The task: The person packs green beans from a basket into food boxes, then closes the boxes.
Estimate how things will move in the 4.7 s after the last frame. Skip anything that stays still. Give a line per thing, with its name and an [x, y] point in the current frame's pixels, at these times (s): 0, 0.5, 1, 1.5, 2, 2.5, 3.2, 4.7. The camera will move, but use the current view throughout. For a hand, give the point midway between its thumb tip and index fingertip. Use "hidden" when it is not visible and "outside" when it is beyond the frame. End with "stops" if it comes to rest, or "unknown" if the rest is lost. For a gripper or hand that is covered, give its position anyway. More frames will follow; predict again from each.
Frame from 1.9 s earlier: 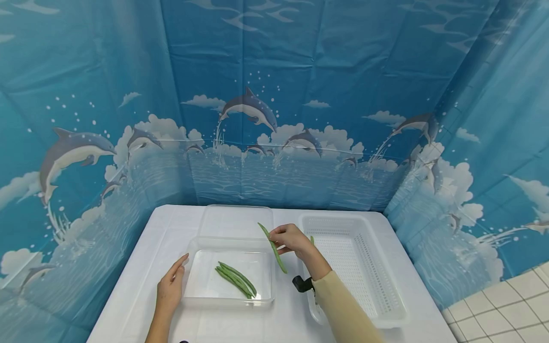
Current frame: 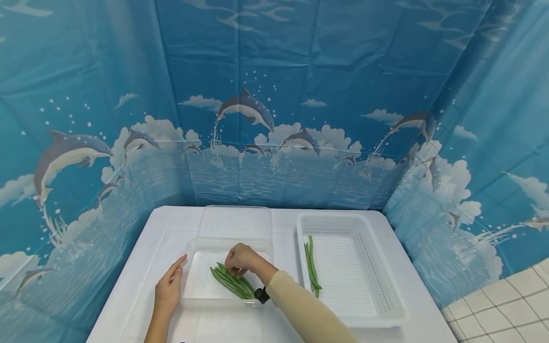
right hand: [235, 267] [256, 244] [299, 238] [327, 249] [325, 261] [322, 263] [318, 262] [320, 242]

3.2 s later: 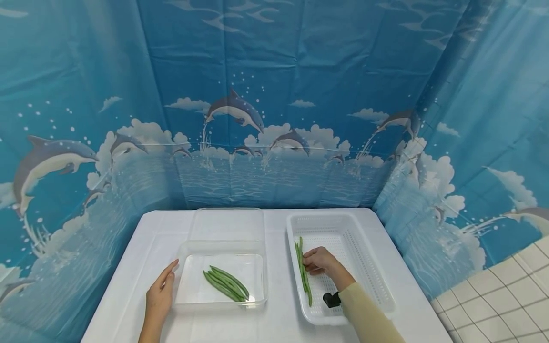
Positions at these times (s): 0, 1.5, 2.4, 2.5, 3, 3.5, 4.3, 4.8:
green bean: [305, 271] [309, 262] [254, 260] [249, 264] [239, 279] [238, 283] hidden hidden
right hand: [311, 261] [312, 241] [256, 240] [250, 244] [235, 266] [232, 274] [248, 247] [286, 239]

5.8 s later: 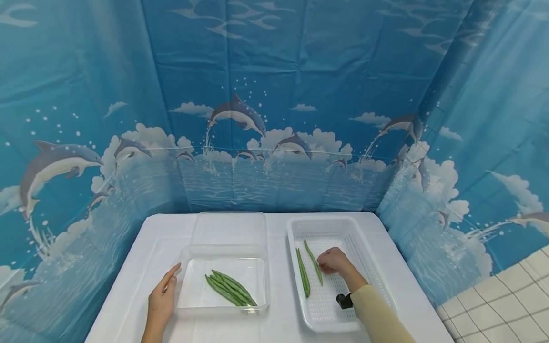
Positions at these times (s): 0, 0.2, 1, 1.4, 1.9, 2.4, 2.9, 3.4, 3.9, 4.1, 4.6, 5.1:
green bean: [314, 262] [314, 262] [303, 260] [302, 249] [279, 241] [249, 247] [229, 271] [230, 283] [231, 284] [232, 284] hidden hidden
right hand: [327, 261] [325, 263] [314, 263] [311, 253] [290, 244] [259, 250] [239, 274] [243, 285] [244, 288] [244, 285] [256, 255] [293, 242]

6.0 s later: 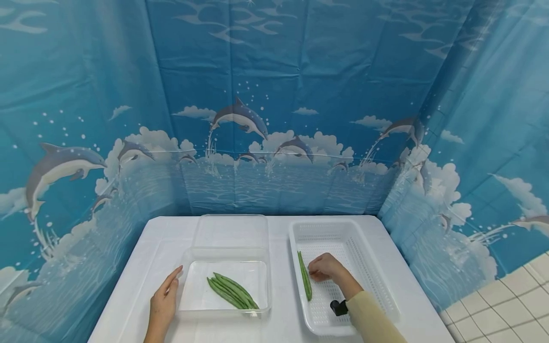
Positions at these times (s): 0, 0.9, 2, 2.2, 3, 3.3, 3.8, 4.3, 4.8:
green bean: [306, 275] [305, 276] [283, 247] [262, 251] [230, 285] [232, 286] [232, 287] [234, 285] hidden
right hand: [318, 270] [311, 272] [289, 241] [269, 245] [235, 284] [237, 287] [238, 289] [240, 273] [277, 243]

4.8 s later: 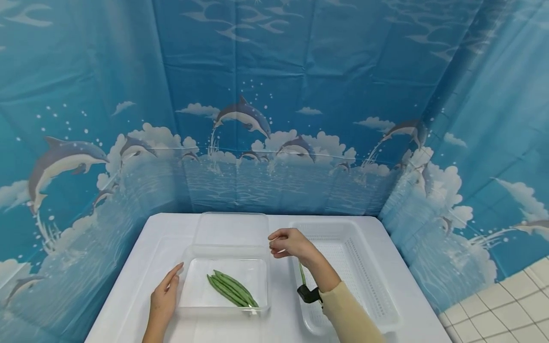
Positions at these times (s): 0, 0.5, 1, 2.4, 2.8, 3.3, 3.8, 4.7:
green bean: [303, 273] [303, 273] [303, 273] [306, 267] [297, 247] [247, 254] [226, 279] [228, 289]
right hand: [278, 242] [312, 251] [315, 267] [311, 263] [302, 240] [252, 248] [232, 277] [233, 288]

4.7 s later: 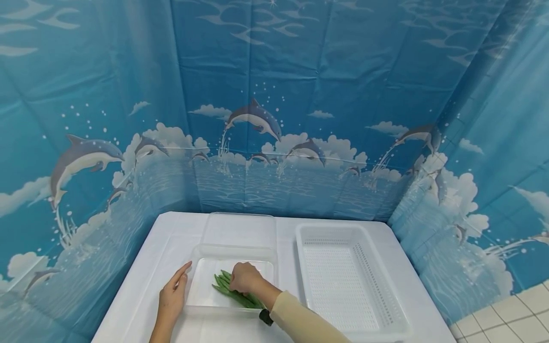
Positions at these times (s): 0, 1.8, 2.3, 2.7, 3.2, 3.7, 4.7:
clear plastic food box lid: [239, 232] [239, 232] [240, 229] [240, 214] [245, 219] [248, 220] [245, 249]
left hand: [196, 267] [209, 224] [211, 220] [207, 208] [211, 214] [208, 214] [218, 255]

